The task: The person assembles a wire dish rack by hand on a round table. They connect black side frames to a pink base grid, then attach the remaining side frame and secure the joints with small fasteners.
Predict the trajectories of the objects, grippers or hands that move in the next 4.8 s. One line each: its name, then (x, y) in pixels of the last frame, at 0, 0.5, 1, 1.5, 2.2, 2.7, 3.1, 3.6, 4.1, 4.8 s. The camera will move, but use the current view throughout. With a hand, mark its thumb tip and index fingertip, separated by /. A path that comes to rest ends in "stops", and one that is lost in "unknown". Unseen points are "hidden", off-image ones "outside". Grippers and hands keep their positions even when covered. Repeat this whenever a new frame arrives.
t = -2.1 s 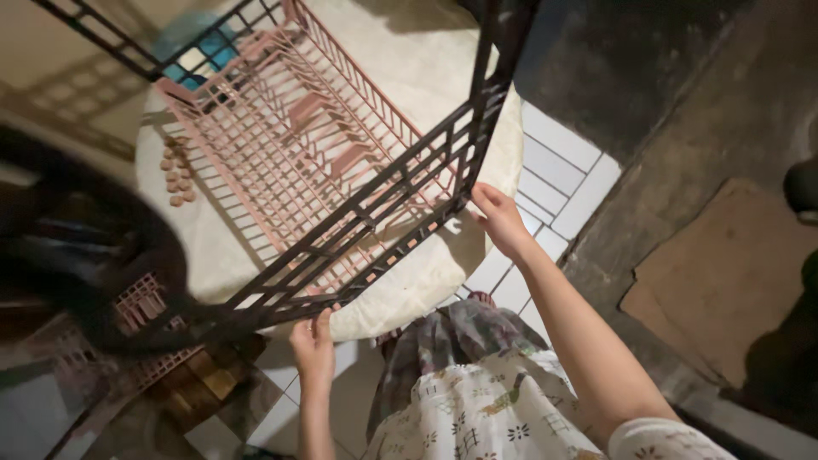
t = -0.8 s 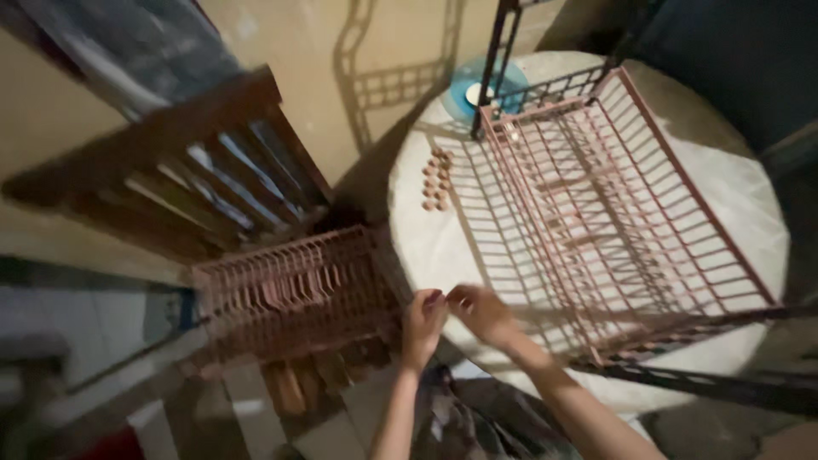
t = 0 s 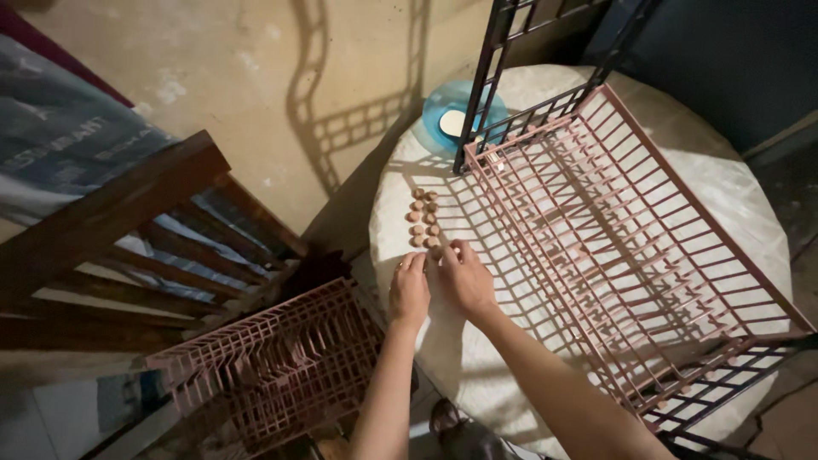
pink dish rack with black side frames: (613, 243) (613, 243) (613, 243) (613, 243) (594, 268) (619, 269) (614, 276) (618, 274) (620, 272) (616, 268)
small pink fastener: (436, 253) (457, 316) (604, 382) outside (816, 404) outside (814, 403) (816, 403) (798, 394) (810, 400)
left hand: (420, 273)/(425, 254) (433, 326)/(437, 315) (498, 382)/(497, 377) outside outside/(800, 381) outside outside outside outside outside
right hand: (438, 269)/(441, 256) (451, 329)/(454, 320) outside/(547, 456) (780, 459)/(781, 454) outside outside outside/(806, 398) (813, 404)/(817, 405) (793, 406)/(802, 394) outside/(790, 406)

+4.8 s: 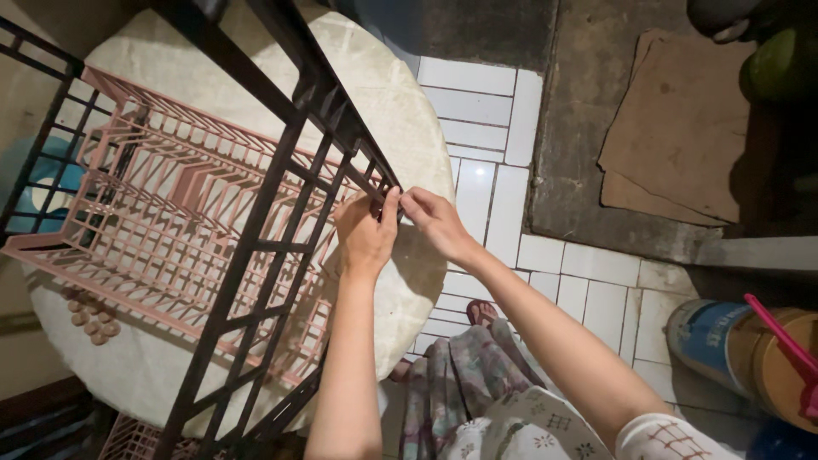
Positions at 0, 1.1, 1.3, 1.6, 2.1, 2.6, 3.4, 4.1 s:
right hand: (407, 197)/(402, 215) (401, 186)/(398, 214) (403, 194)/(392, 211) (407, 209)/(409, 198) (403, 208)/(406, 192) (400, 203)/(405, 195) (405, 208)/(409, 191) (403, 191)/(404, 205)

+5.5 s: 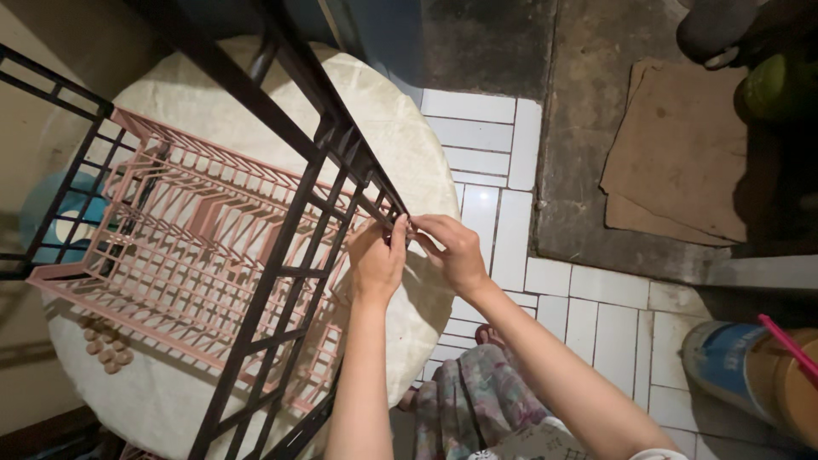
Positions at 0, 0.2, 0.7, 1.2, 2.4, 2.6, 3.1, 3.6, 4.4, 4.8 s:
right hand: (417, 236)/(414, 218) (419, 235)/(414, 220) (415, 232)/(419, 220) (413, 231)/(416, 226) (414, 231)/(416, 218) (412, 231)/(414, 221) (416, 233)/(419, 217) (412, 227)/(414, 225) (414, 226)/(424, 226) (418, 217)/(417, 223)

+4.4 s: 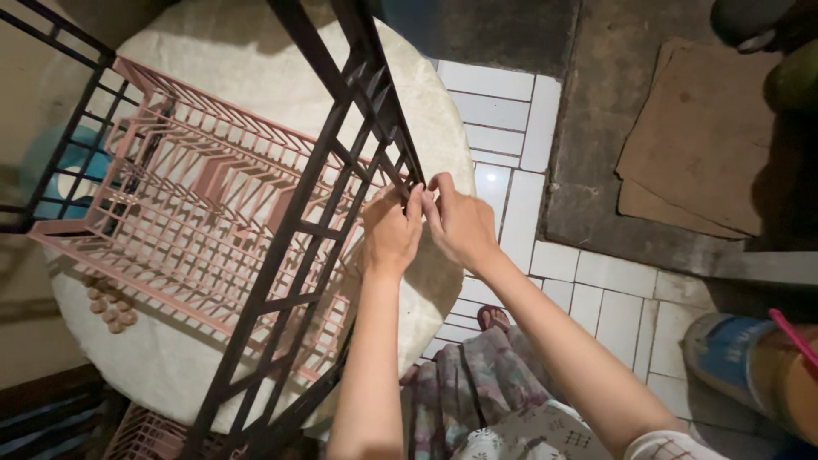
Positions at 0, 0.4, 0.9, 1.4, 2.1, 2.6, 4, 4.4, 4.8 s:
small pink fastener: (428, 195) (429, 193) (431, 190) (429, 192) (433, 194) (433, 190) (434, 184) (430, 186) (411, 174)
right hand: (426, 197)/(436, 197) (431, 188)/(430, 194) (424, 200)/(431, 181) (427, 191)/(422, 200) (433, 191)/(433, 204) (440, 179)/(425, 207) (433, 179)/(433, 190) (436, 176)/(414, 191) (439, 195)/(422, 222)

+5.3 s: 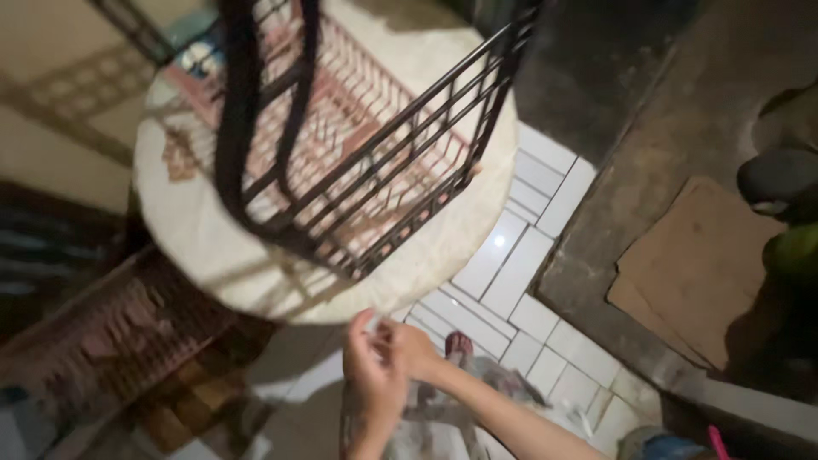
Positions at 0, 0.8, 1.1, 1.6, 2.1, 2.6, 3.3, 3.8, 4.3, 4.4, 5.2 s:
pink dish rack with black side frames: (326, 134) (326, 134) (326, 134) (312, 122) (314, 124) (316, 122) (312, 124) (303, 121) (302, 125) stops
left hand: (398, 339)/(370, 313) (274, 319)/(260, 291) (343, 286)/(331, 262) (342, 280)/(342, 274) (344, 288)/(345, 268) (339, 276)/(354, 275) (347, 281)/(350, 270) (350, 276)/(347, 261) (346, 275)/(348, 258) (350, 280)/(348, 268) (344, 281)/(351, 259)
right hand: (373, 344)/(384, 343) (288, 308)/(290, 283) (325, 341)/(329, 330) (354, 291)/(364, 281) (352, 285)/(358, 277) (353, 283)/(366, 277) (348, 284)/(364, 278) (350, 281)/(362, 277) (356, 278)/(359, 281) (345, 283)/(359, 276) (347, 284)/(357, 273)

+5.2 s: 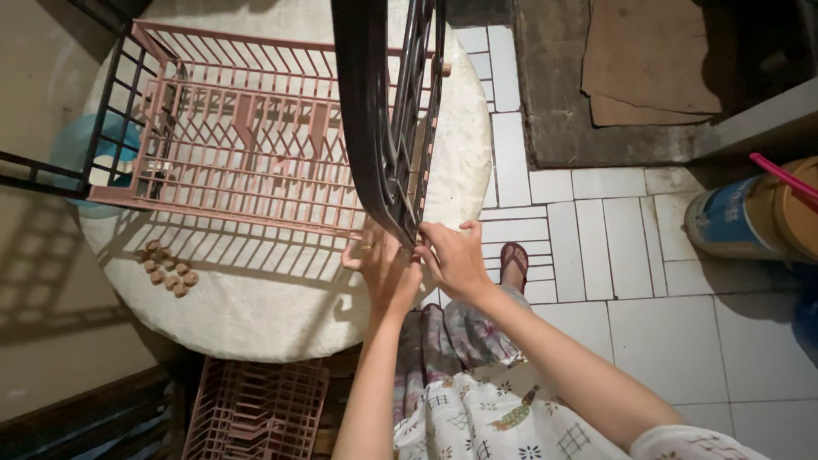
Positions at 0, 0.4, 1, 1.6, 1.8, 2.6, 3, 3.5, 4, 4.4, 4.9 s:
pink dish rack with black side frames: (270, 137) (268, 137) (270, 137) (256, 142) (257, 145) (251, 153) (229, 178) (131, 223) (72, 197) (61, 182) (86, 56)
left hand: (408, 250)/(400, 225) (408, 245)/(399, 222) (412, 244)/(404, 228) (414, 253)/(411, 239) (404, 258)/(402, 230) (412, 257)/(405, 234) (406, 250)/(391, 227) outside outside outside outside
right hand: (420, 244)/(420, 230) (423, 229)/(421, 241) (422, 232)/(424, 241) (424, 218)/(422, 241) (428, 222)/(423, 247) (430, 219)/(425, 240) (429, 215)/(434, 234) (334, 205)/(376, 89) (352, 91)/(376, 77) outside outside

